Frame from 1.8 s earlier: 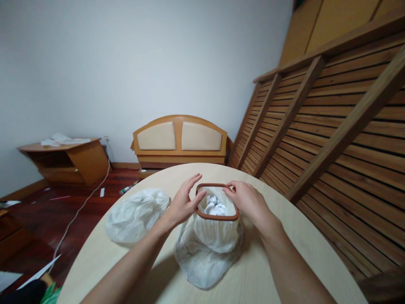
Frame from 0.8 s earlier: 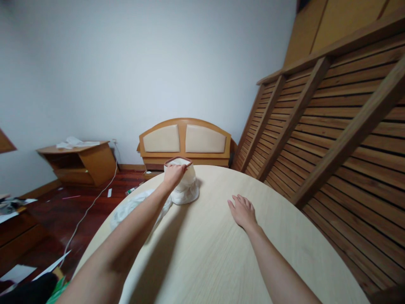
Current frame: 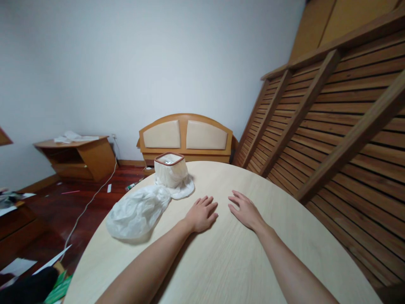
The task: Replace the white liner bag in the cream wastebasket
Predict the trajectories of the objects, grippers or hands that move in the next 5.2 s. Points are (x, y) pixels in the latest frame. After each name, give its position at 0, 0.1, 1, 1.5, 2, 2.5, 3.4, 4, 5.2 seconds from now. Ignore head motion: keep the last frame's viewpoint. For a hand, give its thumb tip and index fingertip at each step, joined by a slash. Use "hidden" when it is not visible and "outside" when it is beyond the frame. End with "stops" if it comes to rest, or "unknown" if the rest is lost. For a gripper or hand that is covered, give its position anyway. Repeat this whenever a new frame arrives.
cream wastebasket: (170, 171) (170, 171) (170, 171) (170, 171) (170, 171) (170, 171) (177, 171) (202, 177) (238, 209)
brown wastebasket rim ring: (170, 159) (170, 159) (170, 159) (170, 159) (170, 159) (170, 159) (174, 162) (200, 167) (235, 196)
white liner bag with crumpled paper: (174, 177) (174, 177) (174, 177) (174, 177) (174, 177) (174, 177) (183, 179) (204, 189) (238, 228)
left hand: (217, 216)/(218, 205) (217, 216)/(218, 204) (219, 214)/(220, 203) (219, 214)/(220, 203) (219, 215)/(220, 203) (192, 178)/(191, 171) (178, 171)/(180, 168) (199, 178)/(202, 177) (232, 216)/(237, 216)

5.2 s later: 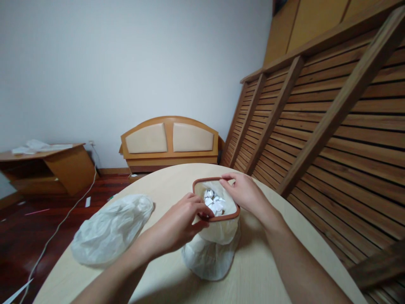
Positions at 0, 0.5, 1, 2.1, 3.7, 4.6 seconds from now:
cream wastebasket: (217, 213) (214, 220) (215, 223) (214, 221) (207, 214) (202, 217)
brown wastebasket rim ring: (216, 198) (214, 209) (215, 213) (215, 210) (207, 198) (203, 200)
white liner bag with crumpled paper: (213, 235) (209, 239) (208, 243) (208, 243) (211, 236) (207, 235)
left hand: (209, 222)/(214, 221) (195, 189)/(194, 183) (194, 190)/(196, 192) (191, 189)/(194, 192) (187, 195)/(196, 181) (199, 223)/(200, 180)
right hand: (221, 180)/(220, 178) (220, 185)/(215, 182) (221, 186)/(217, 186) (218, 183)/(214, 182) (204, 209)/(209, 180) (212, 224)/(205, 185)

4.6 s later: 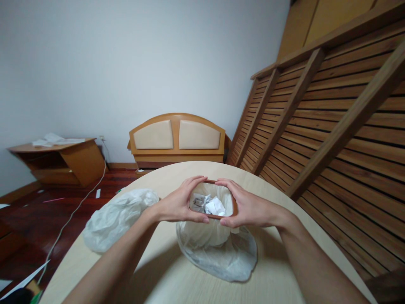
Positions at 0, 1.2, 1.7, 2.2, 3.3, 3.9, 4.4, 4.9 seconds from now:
brown wastebasket rim ring: (212, 199) (215, 199) (215, 199) (216, 198) (216, 197) (215, 196) (215, 193) (216, 186)
white liner bag with crumpled paper: (216, 236) (227, 238) stops
left hand: (208, 223)/(209, 178) (212, 223)/(210, 193) stops
right hand: (221, 225)/(214, 183) (222, 225)/(219, 175) (223, 224)/(219, 174) (223, 224)/(219, 174) (224, 222)/(219, 173) (224, 219)/(221, 173) (230, 178)/(228, 177) (229, 181)/(226, 177)

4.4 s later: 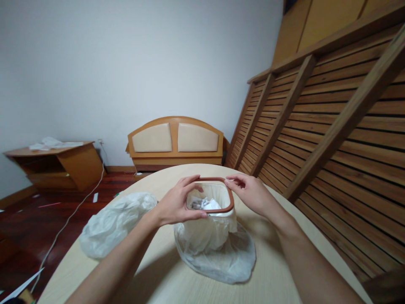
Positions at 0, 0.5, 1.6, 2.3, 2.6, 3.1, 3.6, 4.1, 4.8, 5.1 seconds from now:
cream wastebasket: (209, 218) (209, 218) (209, 218) (209, 218) (209, 218) (209, 218) (212, 217) (208, 207) (206, 197) (206, 197)
brown wastebasket rim ring: (209, 195) (211, 188) (247, 186) (254, 195) (254, 194) (256, 192) (256, 191) (260, 192) stops
white liner bag with crumpled paper: (214, 236) (214, 236) (214, 236) (214, 236) (214, 236) (214, 236) (219, 233) (216, 223) (212, 211) (213, 209)
left hand: (208, 218)/(204, 193) (212, 212)/(204, 189) (221, 216)/(217, 217) (219, 215)/(216, 216) (219, 216)/(215, 217) (219, 215)/(215, 216) (220, 214)/(217, 214) (213, 202)/(213, 201) (195, 235)/(201, 232) (194, 228)/(200, 232)
right hand: (224, 180)/(223, 179) (223, 183)/(221, 179) (260, 186)/(260, 186) (263, 198)/(266, 196) (256, 195)/(258, 194) (251, 199)/(248, 197) (250, 198)/(244, 190) (222, 194)/(220, 190) (216, 194)/(216, 193) (217, 194)/(217, 193)

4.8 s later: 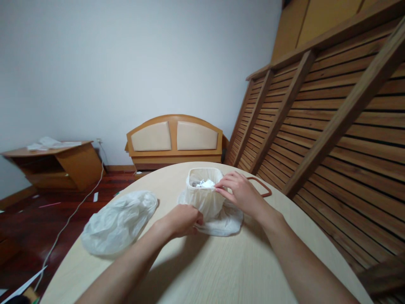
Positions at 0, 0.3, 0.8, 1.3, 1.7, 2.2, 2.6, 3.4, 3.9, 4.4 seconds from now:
cream wastebasket: (205, 193) (205, 193) (205, 193) (205, 193) (205, 193) (205, 193) (205, 193) (210, 204) (216, 211) (216, 211)
white liner bag with crumpled paper: (211, 206) (211, 204) (206, 200) (205, 199) (205, 199) (204, 195) (207, 193) (213, 213) (216, 216) (218, 224)
left hand: (195, 231)/(201, 227) (194, 223)/(200, 227) (204, 204)/(203, 205) (199, 202)/(198, 202) (179, 197)/(181, 197) (176, 186)/(178, 187) (184, 182)/(181, 175) (195, 183)/(195, 172) (192, 181)/(200, 172) (199, 188)/(208, 186)
right hand: (215, 190)/(215, 189) (216, 190)/(216, 189) (209, 204)/(206, 202) (218, 198)/(213, 201) (222, 195)/(215, 194) (222, 191)/(215, 190) (220, 191)/(218, 194) (213, 215)/(212, 214) (221, 185)/(218, 186) (225, 180)/(220, 179)

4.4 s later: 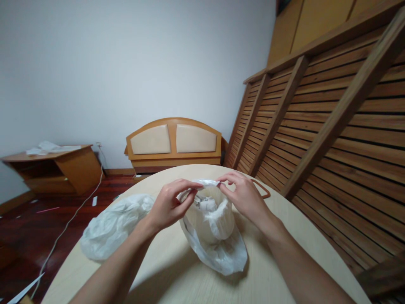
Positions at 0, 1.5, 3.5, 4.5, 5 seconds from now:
white liner bag with crumpled paper: (213, 225) (208, 234) (204, 196) (203, 185) (203, 184)
left hand: (195, 191)/(204, 189) (193, 183)/(192, 184) (171, 169)/(168, 163) (154, 166)/(148, 160) (147, 162)/(139, 163)
right hand: (221, 183)/(216, 182) (218, 190)/(215, 192) (239, 208)/(244, 207) (250, 176)/(249, 176) (248, 175)/(249, 168)

